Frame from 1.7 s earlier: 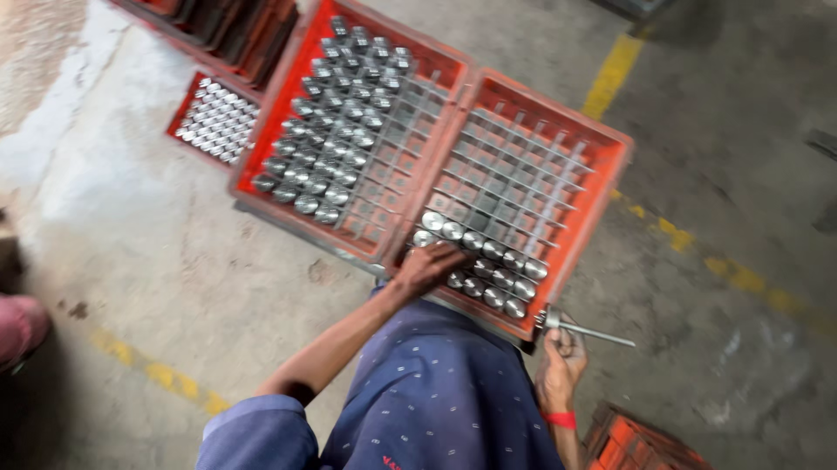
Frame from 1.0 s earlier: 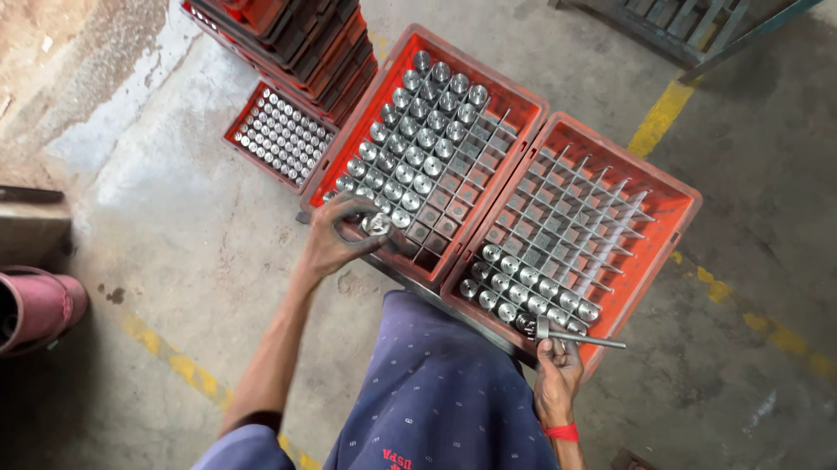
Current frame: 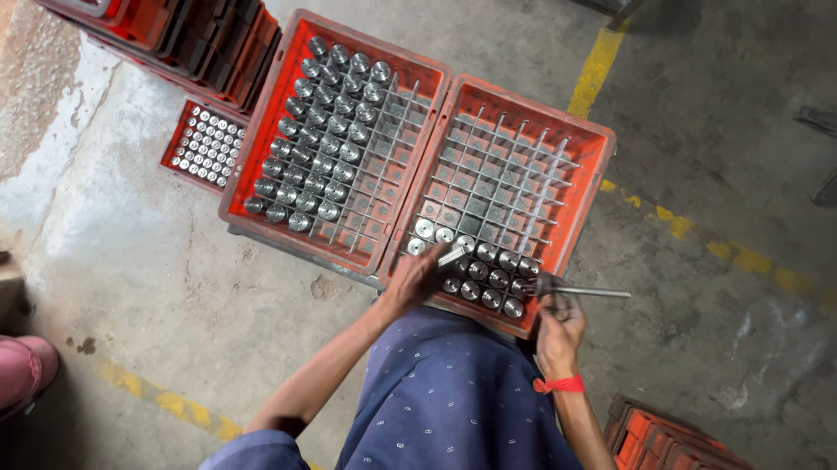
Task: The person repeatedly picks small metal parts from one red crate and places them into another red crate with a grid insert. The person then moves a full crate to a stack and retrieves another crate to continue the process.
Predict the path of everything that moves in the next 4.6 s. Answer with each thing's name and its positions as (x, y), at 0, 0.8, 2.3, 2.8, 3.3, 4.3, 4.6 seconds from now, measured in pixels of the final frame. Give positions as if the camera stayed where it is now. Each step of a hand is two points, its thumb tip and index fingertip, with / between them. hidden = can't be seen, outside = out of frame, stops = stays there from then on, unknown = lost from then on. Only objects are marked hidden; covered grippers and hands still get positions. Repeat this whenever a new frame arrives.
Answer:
metal pin gauge with long handle: (562, 289) (526, 298) (528, 294) (546, 293) (515, 293) (501, 295) (554, 278)
steel cylinder: (450, 256) (423, 215) stops
steel cylinder: (328, 210) (328, 210) (477, 300) (439, 188) stops
steel cylinder: (336, 192) (336, 192) (336, 192) (336, 192) (336, 192) (466, 304) (456, 251)
left hand: (457, 275)/(453, 241) (351, 225)/(345, 204) (483, 315)/(480, 278) (442, 197)/(451, 177) (349, 206)/(337, 181) (474, 322)/(472, 295) (461, 266)/(461, 234)
right hand: (540, 300)/(551, 281) (510, 304)/(518, 288) (513, 307)/(520, 287) (528, 303)/(540, 285) (499, 300)/(508, 285) (486, 312)/(489, 287) (534, 292)/(546, 274)

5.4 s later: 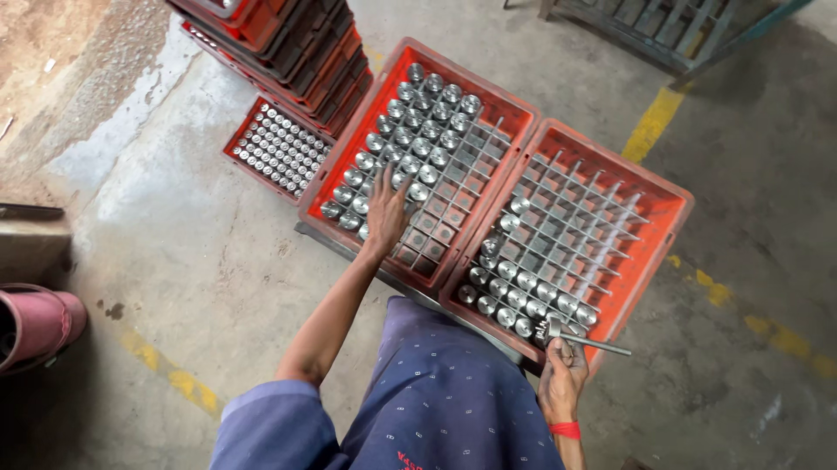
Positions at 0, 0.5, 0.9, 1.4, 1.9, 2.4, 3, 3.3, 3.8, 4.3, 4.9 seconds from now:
metal pin gauge with long handle: (570, 337) (547, 324) (553, 325) (600, 328) (592, 343) (565, 336) (547, 305) (541, 331) (625, 337) (592, 345) (563, 341)
steel cylinder: (418, 192) (425, 217) (507, 330) (530, 299) (536, 187) (539, 181) stops
steel cylinder: (428, 174) (428, 174) (428, 174) (428, 174) (428, 174) (428, 174) (495, 309) (510, 335) (542, 191) (552, 159) (552, 159)
left hand: (420, 203)/(411, 181) (442, 238)/(441, 220) (508, 350)/(512, 322) (522, 315)/(522, 284) (499, 200)/(518, 182) (436, 186)/(425, 164) (493, 322)/(498, 303) (509, 352)/(512, 325) (526, 212)/(526, 175) (501, 186)/(519, 168) (446, 174)/(432, 152)
right hand: (555, 338)/(563, 325) (532, 334)/(540, 319) (532, 339)/(541, 317) (581, 340)/(592, 323) (575, 347)/(581, 338) (550, 345)/(559, 331) (529, 318)/(538, 298) (523, 346)/(529, 319) (598, 342)/(614, 326) (572, 351)/(582, 337) (545, 342)/(557, 327)

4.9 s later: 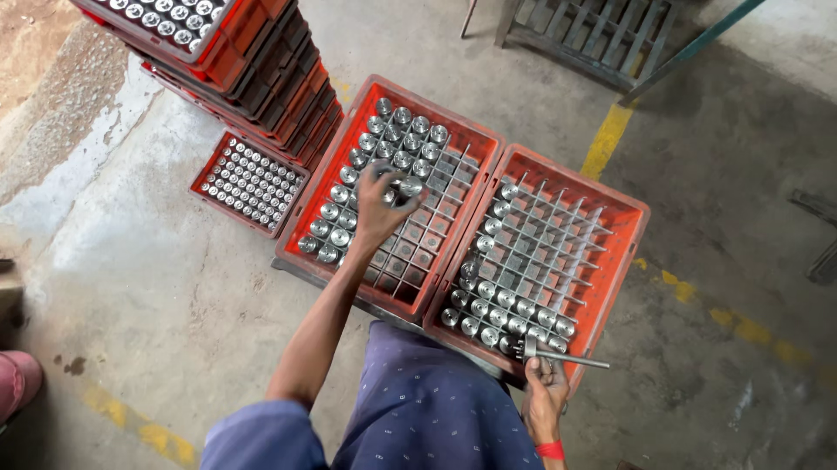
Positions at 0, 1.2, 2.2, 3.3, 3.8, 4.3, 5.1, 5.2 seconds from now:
metal pin gauge with long handle: (547, 352) (597, 342) (557, 356) (535, 323) (529, 333) (562, 338) (537, 346) (534, 342)
steel cylinder: (407, 188) (500, 267) hidden (485, 242) stops
steel cylinder: (421, 168) (421, 168) (421, 168) (473, 317) (493, 347) (490, 271) stops
steel cylinder: (365, 228) (365, 228) (365, 228) (365, 228) (365, 228) (365, 228) (371, 235) (386, 240)
left hand: (420, 199)/(405, 179) (494, 274)/(508, 249) (477, 254)/(485, 241) (478, 332)/(481, 310) (492, 362)/(490, 327) (464, 293)/(488, 274) (390, 251)/(376, 229) (410, 257)/(399, 241)
right hand: (529, 356)/(540, 339) (571, 349)/(585, 331) (542, 365)/(551, 349) (516, 335)/(523, 314) (519, 347)/(521, 326) (549, 343)/(556, 328) (525, 354)/(529, 340) (522, 350)/(526, 337)

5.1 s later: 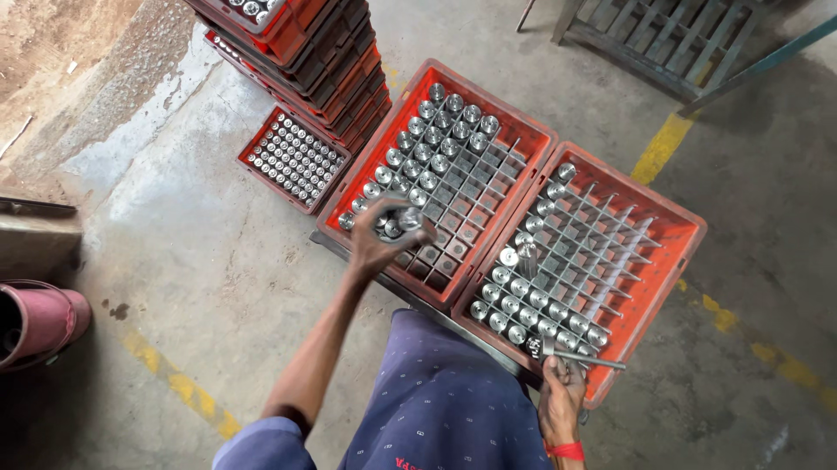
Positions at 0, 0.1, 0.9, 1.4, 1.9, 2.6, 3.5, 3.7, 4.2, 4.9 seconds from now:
metal pin gauge with long handle: (562, 352) (560, 348) (590, 357) (614, 369) (592, 351) (559, 348) (561, 343) (586, 345) (614, 356) (588, 353)
steel cylinder: (409, 219) (423, 226) (539, 358) (548, 280) stops
steel cylinder: (394, 227) (394, 227) (394, 227) (394, 227) (394, 227) (397, 225) (526, 346) (535, 343) (567, 293) (567, 293)
left hand: (426, 238)/(415, 214) (445, 245)/(435, 229) (541, 375)/(542, 343) (535, 275)/(538, 257) (432, 258)/(430, 239) (414, 247)/(408, 226) (523, 365)/(530, 335) (533, 360)/(538, 326) (524, 305)/(539, 294) (378, 251)/(362, 235)
right hand: (548, 358)/(554, 346) (546, 355)/(552, 342) (574, 372)/(580, 353) (595, 373)/(602, 362) (574, 354)/(585, 343) (543, 353)/(548, 338) (544, 358)/(552, 335) (568, 359)/(576, 339) (594, 361)/(603, 350) (572, 358)/(578, 341)

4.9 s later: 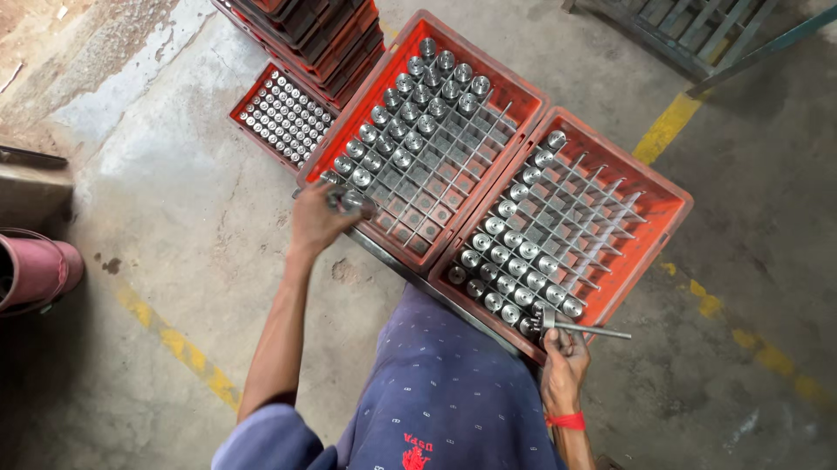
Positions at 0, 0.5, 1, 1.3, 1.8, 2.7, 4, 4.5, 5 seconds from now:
metal pin gauge with long handle: (565, 325) (546, 293) (553, 315) (617, 330) (587, 334) (540, 297) (629, 336) (600, 327) (574, 328)
steel cylinder: (354, 202) (492, 286) (508, 314) (564, 281) stops
steel cylinder: (360, 176) (360, 176) (360, 176) (360, 176) (360, 176) (472, 274) (585, 289) stops
left hand: (362, 213)/(346, 196) (486, 299)/(490, 277) (506, 333)/(513, 297) (541, 292)/(566, 276) (431, 226)/(434, 222) (473, 283)/(476, 267) (535, 292)/(569, 287) (343, 190)/(341, 175) (343, 198)/(329, 175)
right hand: (549, 329)/(557, 313) (525, 311)/(536, 292) (540, 325)/(546, 308) (599, 330)/(610, 321) (569, 337)/(577, 328) (521, 315)/(532, 292) (612, 338)/(621, 328) (583, 331)/(591, 324) (558, 329)/(566, 316)

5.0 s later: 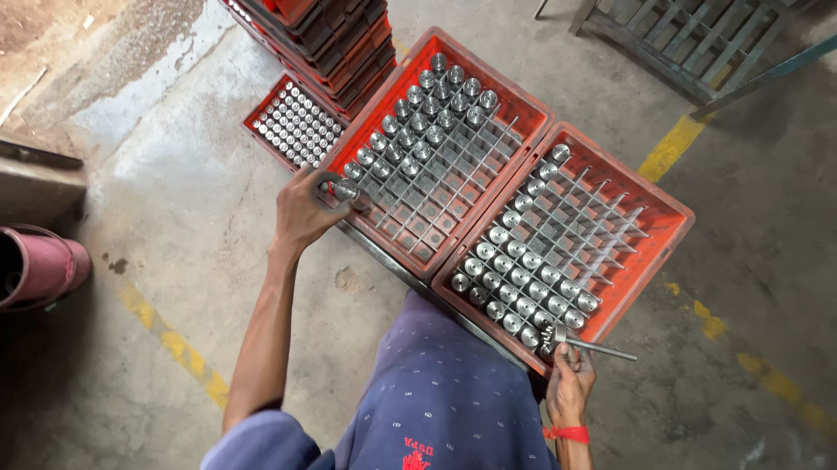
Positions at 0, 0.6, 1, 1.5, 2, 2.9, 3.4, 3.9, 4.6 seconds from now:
metal pin gauge with long handle: (575, 342) (545, 313) (551, 325) (569, 332) (565, 327) (535, 317) (598, 326) (574, 339) (556, 337)
steel cylinder: (345, 192) (504, 309) (495, 310) (526, 231) stops
steel cylinder: (352, 171) (352, 171) (352, 171) (352, 171) (352, 171) (499, 315) (526, 253) (542, 245) (542, 245)
steel cylinder: (339, 184) (339, 184) (339, 184) (339, 184) (339, 184) (339, 184) (339, 184) (339, 184) (314, 175)
left hand: (351, 203)/(338, 181) (499, 326)/(504, 305) (492, 326)/(497, 300) (493, 241)/(510, 230) (355, 185)/(346, 161) (499, 333)/(506, 312) (516, 268)/(531, 244) (403, 203)/(402, 195) (327, 190)/(321, 172)
right hand: (560, 343)/(567, 330) (525, 324)/(533, 310) (534, 337)/(545, 321) (551, 340)/(570, 325) (550, 333)/(557, 320) (518, 327)/(529, 307) (576, 329)/(587, 321) (558, 341)/(570, 329) (541, 338)/(548, 325)

